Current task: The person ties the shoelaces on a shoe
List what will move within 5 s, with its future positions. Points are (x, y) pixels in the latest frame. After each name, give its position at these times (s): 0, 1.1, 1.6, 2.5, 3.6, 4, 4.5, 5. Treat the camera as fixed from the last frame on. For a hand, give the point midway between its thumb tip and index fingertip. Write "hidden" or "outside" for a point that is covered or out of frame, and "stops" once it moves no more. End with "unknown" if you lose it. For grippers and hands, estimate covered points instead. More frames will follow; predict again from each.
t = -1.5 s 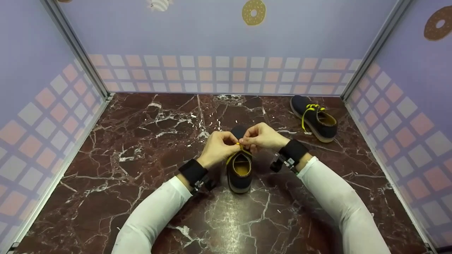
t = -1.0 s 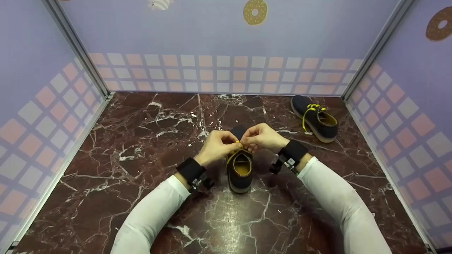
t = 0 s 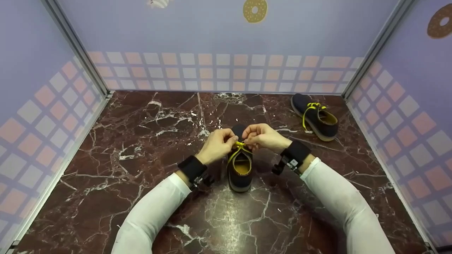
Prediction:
navy shoe with yellow laces: (240, 158) (240, 158) (240, 157) (230, 145) (212, 127) (211, 125) stops
left hand: (234, 139) (228, 140) (228, 138) (227, 133) (206, 117) (205, 115) (205, 114) (203, 110)
right hand: (243, 138) (248, 143) (248, 142) (231, 133) (209, 115) (208, 113) (208, 112) (217, 115)

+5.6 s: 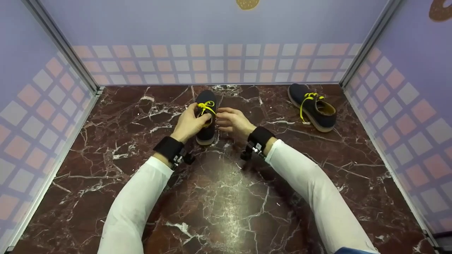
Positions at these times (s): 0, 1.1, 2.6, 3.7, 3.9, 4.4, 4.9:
left hand: (201, 106) (222, 120) (230, 153) (236, 154) stops
right hand: (216, 110) (230, 112) (289, 91) (315, 105) stops

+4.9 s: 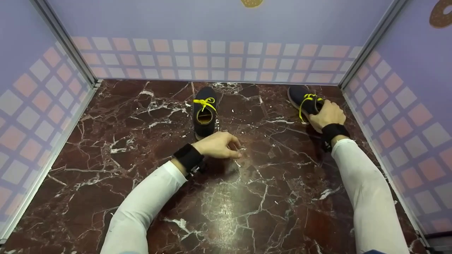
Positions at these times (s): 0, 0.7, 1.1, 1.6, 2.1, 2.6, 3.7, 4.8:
navy shoe with yellow laces: (309, 106) (300, 104) (289, 104) (273, 107) (254, 113) (246, 115) (241, 136) (239, 153)
left hand: (238, 150) (239, 152) (241, 146) (243, 127) (242, 117) (237, 108) (236, 118) (238, 137)
right hand: (315, 107) (306, 108) (295, 106) (281, 108) (265, 114) (254, 117) (248, 133) (246, 152)

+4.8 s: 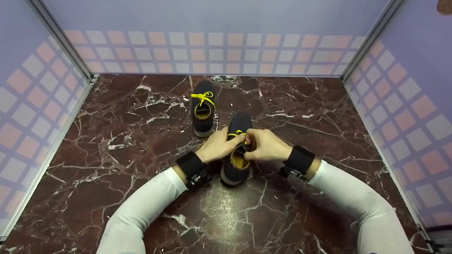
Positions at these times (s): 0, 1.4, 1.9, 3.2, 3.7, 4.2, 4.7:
left hand: (237, 132) (226, 138) (228, 120) (245, 119) (246, 120) (242, 118) (242, 114)
right hand: (245, 147) (246, 143) (248, 119) (246, 109) (243, 107) (247, 113) (248, 123)

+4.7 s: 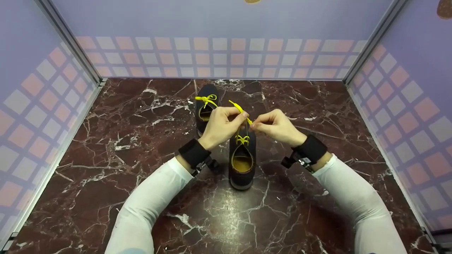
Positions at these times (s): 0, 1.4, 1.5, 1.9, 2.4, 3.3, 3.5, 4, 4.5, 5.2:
left hand: (244, 116) (243, 114) (243, 113) (241, 109) (236, 105) (233, 108) (226, 107) (223, 119) (233, 135) (232, 141)
right hand: (250, 125) (242, 120) (243, 115) (246, 102) (254, 103) (265, 107) (264, 109) (268, 126) (255, 142) (253, 140)

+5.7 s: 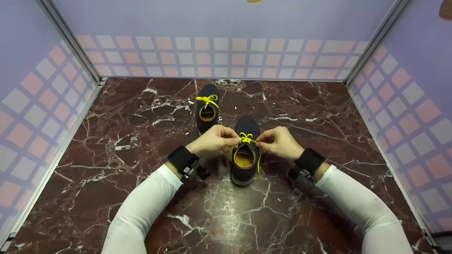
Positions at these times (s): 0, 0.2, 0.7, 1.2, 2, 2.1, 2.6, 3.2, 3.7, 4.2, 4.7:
left hand: (237, 141) (238, 139) (240, 136) (245, 132) stops
right hand: (254, 141) (254, 142) (253, 143) (254, 143) (255, 140) (256, 140) (265, 128) (244, 111) (229, 124) (245, 129) (245, 132)

